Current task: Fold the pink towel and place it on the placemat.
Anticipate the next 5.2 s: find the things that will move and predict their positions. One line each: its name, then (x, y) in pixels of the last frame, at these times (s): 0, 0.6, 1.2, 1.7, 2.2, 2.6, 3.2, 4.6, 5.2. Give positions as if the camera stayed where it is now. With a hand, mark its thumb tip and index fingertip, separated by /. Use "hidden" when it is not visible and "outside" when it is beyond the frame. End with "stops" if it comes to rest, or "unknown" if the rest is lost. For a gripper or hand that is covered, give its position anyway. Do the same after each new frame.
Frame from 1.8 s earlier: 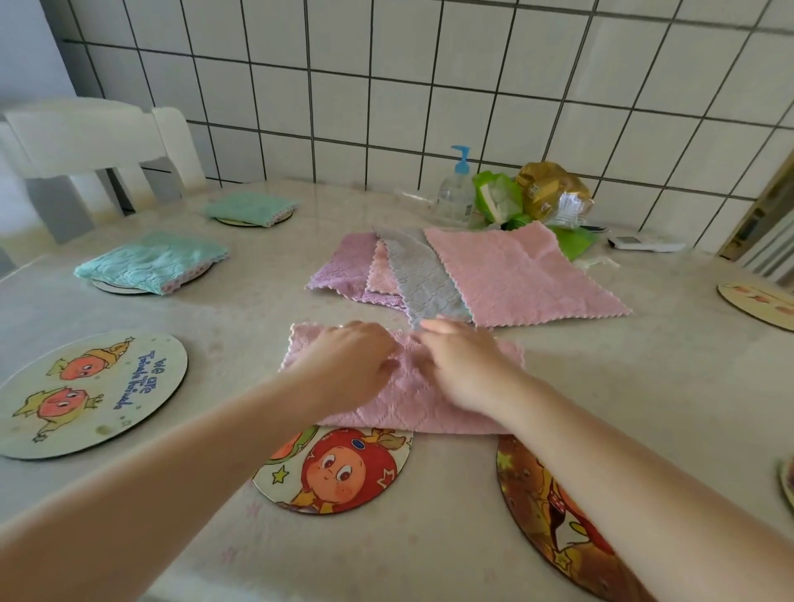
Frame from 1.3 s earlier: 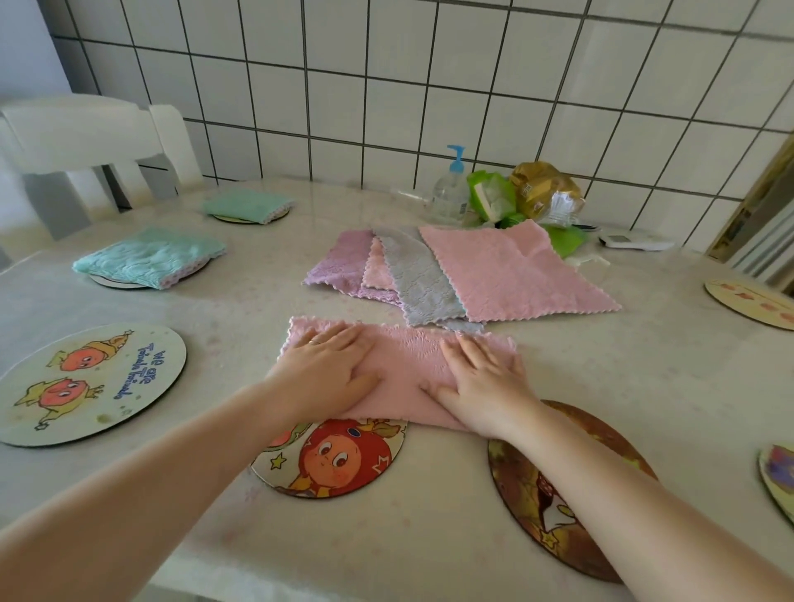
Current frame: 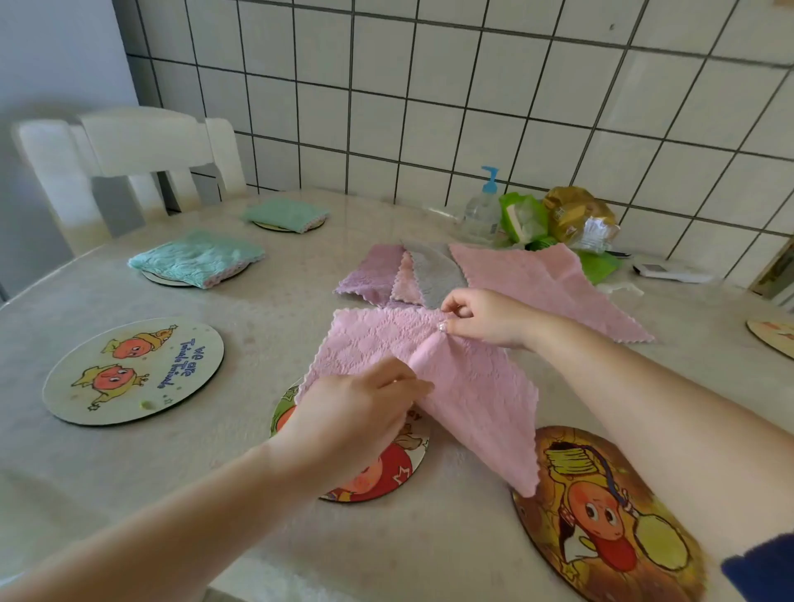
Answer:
pink towel with green backing: (428, 366) (424, 356) (396, 407) (404, 419) (397, 389) (390, 360) (390, 363) (384, 366) (228, 350)
left hand: (398, 401)/(428, 394) (350, 337)/(373, 343) (318, 403)/(356, 385) (349, 436)/(374, 413) (350, 373)/(330, 388) (355, 335)/(332, 282) (352, 320)/(361, 293) (330, 351)/(351, 337) (183, 347)/(182, 289)
right hand: (441, 323)/(436, 314) (461, 314)/(430, 291) (452, 384)/(443, 354) (485, 432)/(451, 423) (454, 389)/(445, 390) (432, 342)/(446, 321) (430, 329)/(435, 293) (429, 359)/(417, 336) (305, 330)/(277, 305)

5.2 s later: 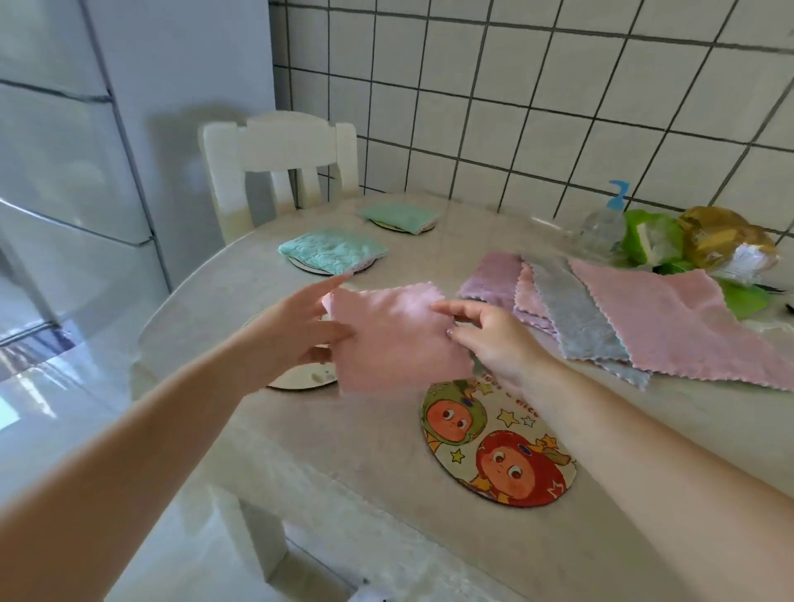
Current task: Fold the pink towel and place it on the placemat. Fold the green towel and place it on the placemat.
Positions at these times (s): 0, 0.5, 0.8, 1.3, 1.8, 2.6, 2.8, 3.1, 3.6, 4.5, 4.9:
pink towel with green backing: (395, 339) (321, 331) (307, 338) (314, 348) (321, 348) (291, 333) stops
green towel with pink backing: (676, 323) (676, 323) (676, 323) (676, 323) (676, 323) (639, 321) (629, 322) (622, 318) (626, 300) (563, 266) (555, 226)
left hand: (352, 331)/(351, 278) (258, 311)/(268, 310) (245, 323)/(257, 319) (295, 311)/(315, 287) (313, 311)/(323, 273) (618, 359)/(621, 343) (644, 367)/(652, 358) (666, 366)/(666, 356) (677, 283)/(674, 289) (584, 120)/(581, 119) (562, 96)/(562, 93)
right hand: (452, 329)/(429, 303) (355, 298)/(346, 290) (345, 306)/(335, 300) (310, 310)/(319, 291) (349, 302)/(353, 287) (683, 382)/(669, 366) (713, 392)/(698, 365) (694, 376)/(688, 367) (727, 329)/(727, 315) outside outside

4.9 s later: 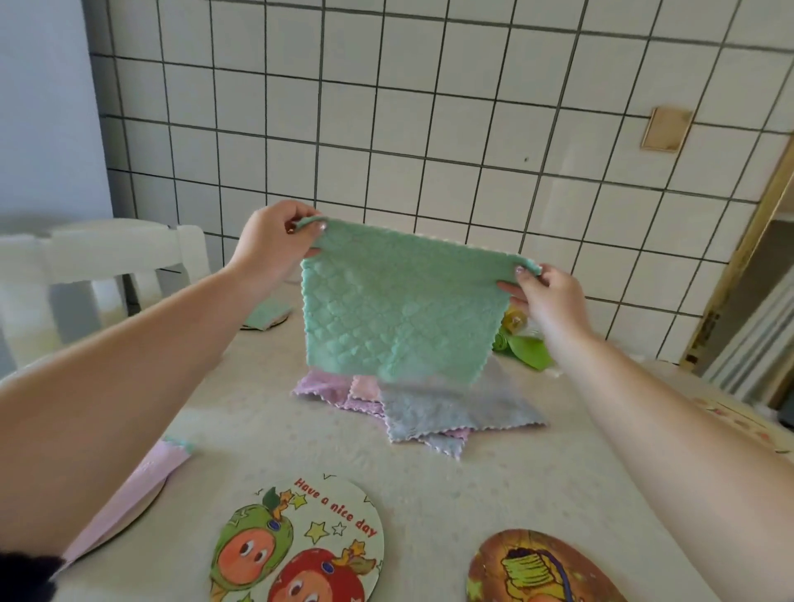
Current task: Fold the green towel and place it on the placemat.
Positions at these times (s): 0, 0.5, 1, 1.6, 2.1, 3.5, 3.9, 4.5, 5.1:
green towel with pink backing: (403, 304) (412, 461) (397, 576) (399, 512) (400, 503) (411, 517) (400, 512) (441, 517) (424, 508)
left hand: (323, 222)/(324, 219) (296, 409)/(300, 407) (274, 525)/(270, 539) (312, 445)/(308, 445) (322, 441)/(320, 433) (387, 537)/(396, 505) (387, 568)/(390, 570) (346, 479)/(363, 468) (373, 493)/(407, 474)
right hand: (516, 269)/(511, 272) (540, 437)/(527, 443) (517, 525)/(504, 538) (495, 478)/(503, 484) (493, 467)/(502, 453) (428, 458)/(425, 437) (395, 462)/(397, 458) (432, 436)/(411, 425) (469, 483)/(446, 431)

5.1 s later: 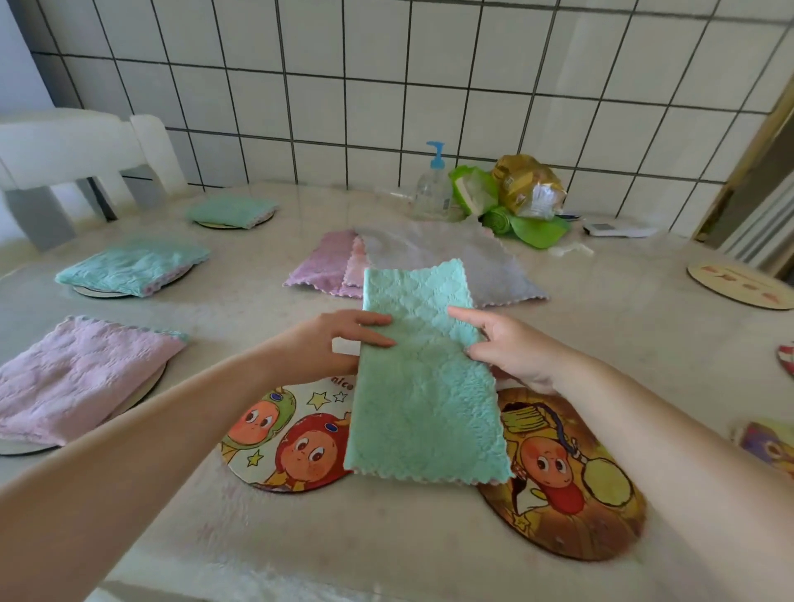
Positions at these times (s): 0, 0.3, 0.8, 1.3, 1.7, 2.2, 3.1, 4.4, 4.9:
green towel with pink backing: (422, 372) (424, 384) (426, 388) (422, 311) (419, 312) (424, 316) (419, 320) (259, 419) (264, 424)
left hand: (371, 365)/(403, 343) (371, 381)/(397, 357) (358, 405)/(377, 401) (369, 317)/(378, 328) (372, 309)/(370, 323) (402, 292)/(410, 264) (370, 309)/(364, 292) (250, 389)/(265, 351) (257, 376)/(267, 333)
right hand: (467, 351)/(443, 306) (470, 362)/(457, 309) (482, 409)/(464, 408) (472, 315)/(469, 332) (464, 307)/(468, 326) (437, 289)/(439, 263) (465, 306)/(472, 295) (346, 401)/(342, 365) (348, 395)/(363, 348)

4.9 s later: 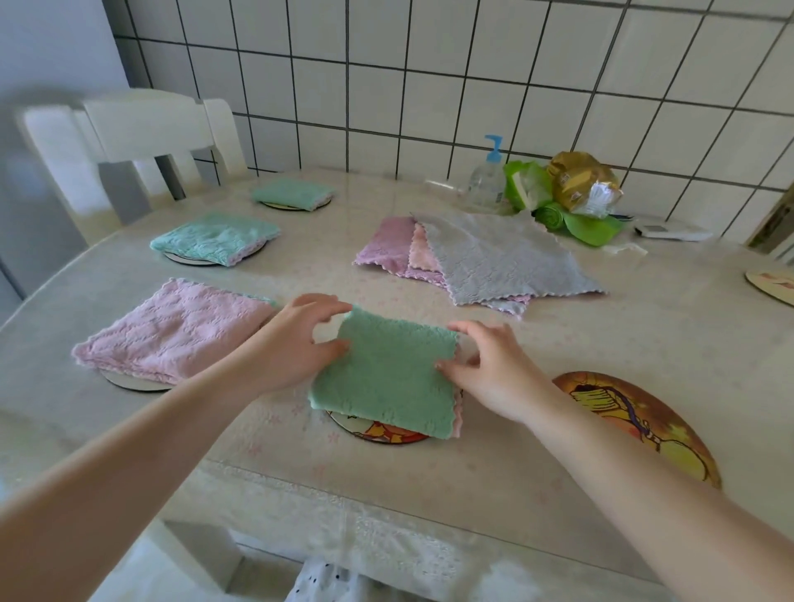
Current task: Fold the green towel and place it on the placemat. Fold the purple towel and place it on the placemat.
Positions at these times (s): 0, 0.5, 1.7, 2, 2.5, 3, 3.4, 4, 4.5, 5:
purple towel with gray backing: (502, 257) (502, 257) (502, 253) (503, 244) (508, 243) (502, 172) (536, 181) (570, 314) (576, 350) (560, 339)
left hand: (350, 340)/(356, 302) (387, 358)/(385, 318) (471, 291)/(486, 284) (471, 264)/(482, 266) (476, 240)/(480, 245) (452, 122)/(464, 125) (471, 115)/(480, 114) (486, 295)/(489, 297) (489, 291)/(490, 287) (484, 279)/(484, 271)
right hand: (432, 363)/(441, 323) (404, 367)/(421, 322) (559, 289)/(550, 284) (570, 268)/(561, 269) (576, 245)/(564, 242) (594, 149)/(590, 150) (652, 158)/(642, 147) (677, 337)/(689, 342) (665, 334)/(666, 337) (643, 319)/(647, 323)

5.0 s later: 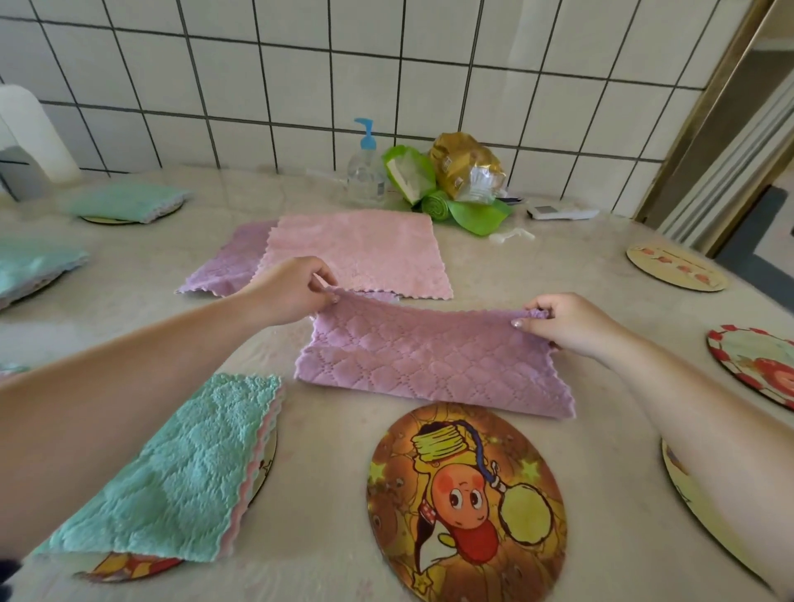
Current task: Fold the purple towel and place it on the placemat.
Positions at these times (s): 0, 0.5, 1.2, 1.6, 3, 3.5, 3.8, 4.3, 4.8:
purple towel with gray backing: (432, 354) (433, 352) (431, 350) (429, 348) (475, 337) (463, 449) (458, 471) (461, 480) (463, 395)
left hand: (335, 296)/(335, 286) (343, 294)/(334, 280) (422, 355)/(416, 314) (397, 356)/(386, 309) (365, 307)/(379, 307) (385, 458)/(419, 416) (384, 476)/(413, 439) (379, 533)/(408, 508) (394, 390)/(385, 419)
right hand: (513, 323)/(519, 326) (519, 322)/(523, 318) (434, 352)/(452, 313) (469, 360)/(493, 322) (466, 270)/(443, 231) (489, 416)/(474, 349) (499, 447)/(485, 356) (552, 535)/(505, 507) (526, 399)/(525, 420)

